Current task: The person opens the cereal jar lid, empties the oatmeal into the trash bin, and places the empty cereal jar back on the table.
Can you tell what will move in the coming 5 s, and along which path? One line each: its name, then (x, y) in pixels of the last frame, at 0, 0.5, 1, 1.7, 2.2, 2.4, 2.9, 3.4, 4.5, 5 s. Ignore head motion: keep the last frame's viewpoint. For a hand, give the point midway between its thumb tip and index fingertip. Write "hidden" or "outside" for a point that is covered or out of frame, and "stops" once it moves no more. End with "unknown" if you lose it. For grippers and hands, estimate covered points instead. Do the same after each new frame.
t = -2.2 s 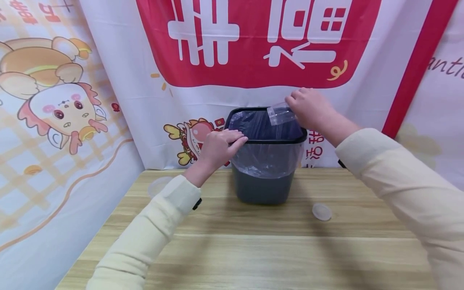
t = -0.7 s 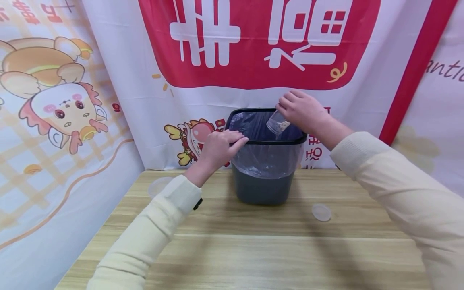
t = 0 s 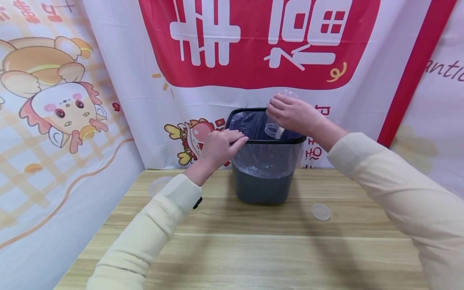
narrow clear plastic jar: (279, 114) (276, 116) (277, 117) (279, 105) (279, 103) (277, 113) (279, 107) (280, 103) (279, 115) (280, 112)

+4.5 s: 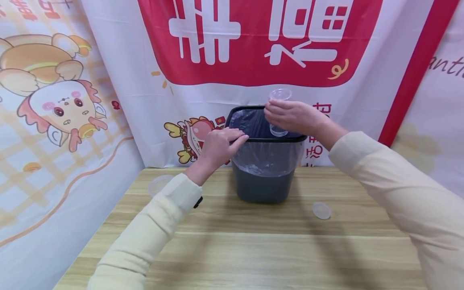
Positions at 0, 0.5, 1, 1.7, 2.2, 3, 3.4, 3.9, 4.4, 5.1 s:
narrow clear plastic jar: (279, 113) (280, 110) (281, 110) (291, 100) (296, 103) (306, 109) (312, 111) (319, 117) (328, 129) (335, 152)
right hand: (277, 111) (277, 109) (278, 109) (285, 100) (295, 100) (310, 110) (315, 115) (320, 125) (324, 135) (327, 156)

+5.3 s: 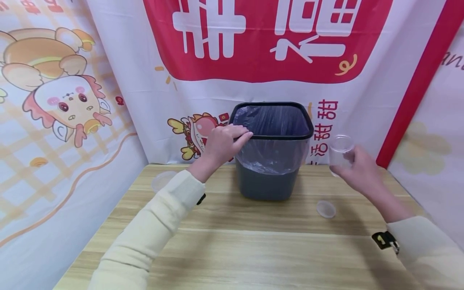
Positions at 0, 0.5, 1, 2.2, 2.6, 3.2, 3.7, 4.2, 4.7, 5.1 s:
narrow clear plastic jar: (341, 155) (345, 168) (349, 178) (345, 188) stops
left hand: (248, 133) (248, 133) (248, 133) (248, 134) (247, 134) (247, 134) (247, 132) (238, 126) (212, 133) (187, 148)
right hand: (333, 157) (336, 170) (338, 179) (335, 188) (335, 189) (336, 189) (345, 187) (356, 180) (353, 177) (336, 179)

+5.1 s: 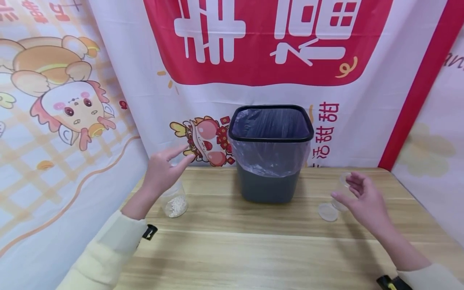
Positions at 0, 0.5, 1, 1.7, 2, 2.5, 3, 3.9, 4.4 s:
wide clear oatmeal jar: (173, 199) (173, 199) (173, 199) (173, 199) (173, 196) (174, 197) (175, 198) (203, 203) (228, 211)
wide translucent screw lid: (171, 187) (171, 187) (171, 187) (171, 187) (171, 186) (171, 186) (171, 186) (208, 190) (235, 199)
left hand: (188, 151) (170, 166) (151, 177) (154, 192) (163, 194) (169, 194) (170, 193) (201, 197) (226, 207)
right hand: (337, 182) (311, 194) (292, 203) (277, 215) (273, 219) (270, 223) (266, 223) (262, 212) (258, 208)

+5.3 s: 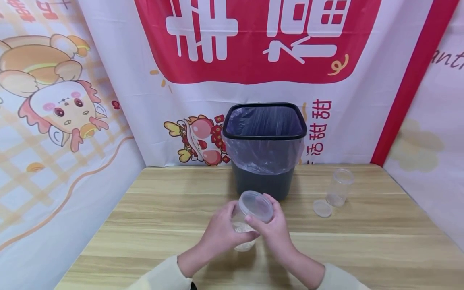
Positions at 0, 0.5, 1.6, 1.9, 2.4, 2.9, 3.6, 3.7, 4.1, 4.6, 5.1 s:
wide clear oatmeal jar: (249, 223) (251, 227) (249, 237) (251, 232) (253, 223) (254, 225) (251, 234) (251, 232) (252, 222) (254, 224) (254, 227)
wide translucent screw lid: (256, 207) (258, 210) (259, 218) (259, 213) (258, 208) (260, 211) (259, 217) (258, 215) (256, 206) (259, 210) (260, 211)
left hand: (249, 218) (251, 221) (250, 231) (251, 226) (250, 218) (252, 222) (252, 226) (252, 225) (250, 216) (252, 220) (254, 221)
right hand: (252, 204) (251, 209) (253, 217) (254, 211) (254, 208) (252, 209) (252, 216) (253, 214) (257, 206) (254, 208) (255, 210)

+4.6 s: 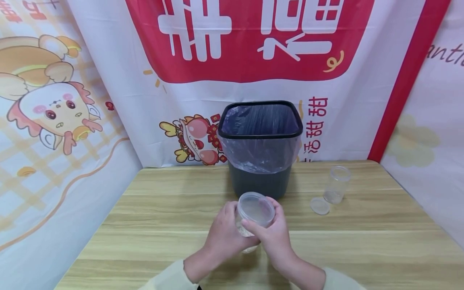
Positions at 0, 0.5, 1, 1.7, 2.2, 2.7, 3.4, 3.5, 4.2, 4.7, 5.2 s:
wide clear oatmeal jar: (251, 224) (251, 227) (251, 232) (252, 224) (251, 226) (249, 236) (250, 222) (251, 222) (251, 225) (252, 232) (250, 221)
left hand: (249, 220) (250, 221) (251, 225) (250, 220) (250, 222) (250, 230) (248, 218) (249, 219) (250, 221) (252, 225) (248, 217)
right hand: (251, 208) (251, 210) (252, 213) (253, 209) (252, 210) (253, 218) (256, 209) (255, 209) (251, 210) (254, 214) (256, 209)

